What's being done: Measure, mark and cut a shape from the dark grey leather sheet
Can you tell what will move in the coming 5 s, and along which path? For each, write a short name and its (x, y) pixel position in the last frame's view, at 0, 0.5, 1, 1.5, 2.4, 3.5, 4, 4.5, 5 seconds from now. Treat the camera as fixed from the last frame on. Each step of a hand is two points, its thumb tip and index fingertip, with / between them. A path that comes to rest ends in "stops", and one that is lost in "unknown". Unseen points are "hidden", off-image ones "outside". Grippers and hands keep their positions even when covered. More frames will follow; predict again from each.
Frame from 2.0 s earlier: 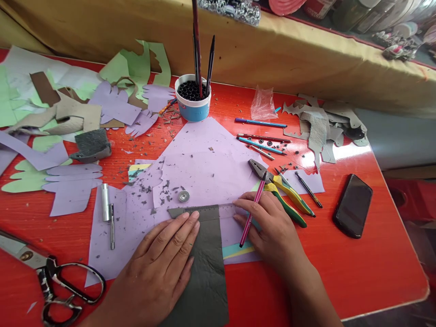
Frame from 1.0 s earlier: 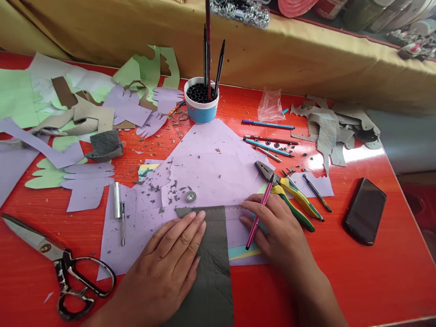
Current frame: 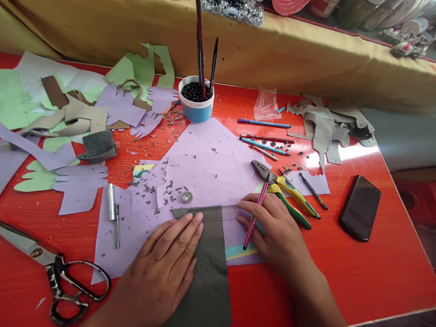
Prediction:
pink pen: (256, 213) (257, 213) (257, 213) (257, 213) (256, 213) (271, 252) (235, 216) (219, 209) (217, 208)
clear plastic ruler: (230, 213) (230, 213) (230, 213) (229, 213) (230, 213) (251, 219) stops
right hand: (245, 213)/(236, 206) (245, 213)/(236, 206) (244, 213)/(236, 206) (245, 214)/(236, 207) (246, 214)/(236, 207) (240, 233)/(224, 212) (206, 208)/(197, 223) (196, 200)/(191, 218) (196, 202)/(193, 220)

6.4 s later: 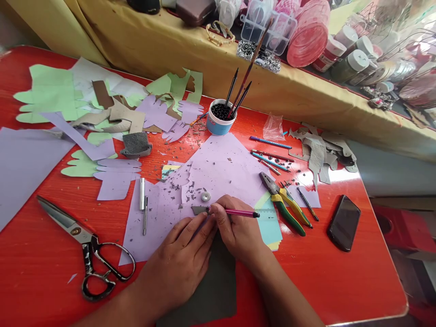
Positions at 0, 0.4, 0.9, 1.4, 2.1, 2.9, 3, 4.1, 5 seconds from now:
pink pen: (234, 213) (231, 215) (234, 214) (235, 212) (240, 214) (246, 217) (242, 214) (286, 209) (288, 188)
left hand: (212, 250)/(218, 229) (212, 250)/(217, 232) (211, 250)/(218, 229) (212, 250)/(218, 229) (212, 251)/(219, 229) (212, 249)/(219, 227) (212, 249)/(220, 227) (215, 255)/(230, 231) unknown
right hand: (214, 203)/(213, 216) (212, 206)/(212, 219) (214, 203)/(212, 218) (217, 202)/(213, 216) (220, 204)/(215, 217) (223, 205)/(216, 216) (224, 204)/(216, 216) (273, 194)/(264, 193) (287, 167)/(282, 165)

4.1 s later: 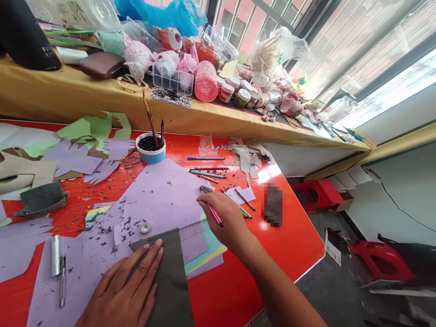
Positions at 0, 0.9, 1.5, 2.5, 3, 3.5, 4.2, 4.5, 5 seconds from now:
pink pen: (213, 212) (222, 193) (226, 185) stops
light blue pencil: (208, 174) (208, 174) (212, 162) (181, 227) (178, 227) (178, 226) (180, 226) (185, 223) (192, 219)
right hand: (202, 203)/(196, 205) (221, 175)/(219, 175) (212, 180)/(213, 177) (156, 229)/(158, 238) (155, 227)/(156, 239) (154, 227)/(154, 238) (156, 226)/(157, 238) (161, 223)/(162, 233) (171, 222)/(172, 231)

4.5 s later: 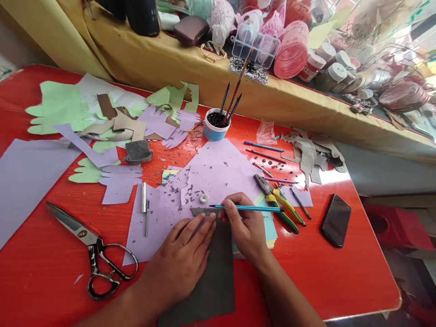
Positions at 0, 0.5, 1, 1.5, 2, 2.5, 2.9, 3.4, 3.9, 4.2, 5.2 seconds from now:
light blue pencil: (247, 208) (254, 207) (270, 212) (266, 211) (267, 211) (266, 211) stops
right hand: (226, 200)/(222, 209) (236, 202)/(233, 211) (259, 201)/(247, 212) (254, 200)/(243, 211) (252, 201)/(242, 212) unknown

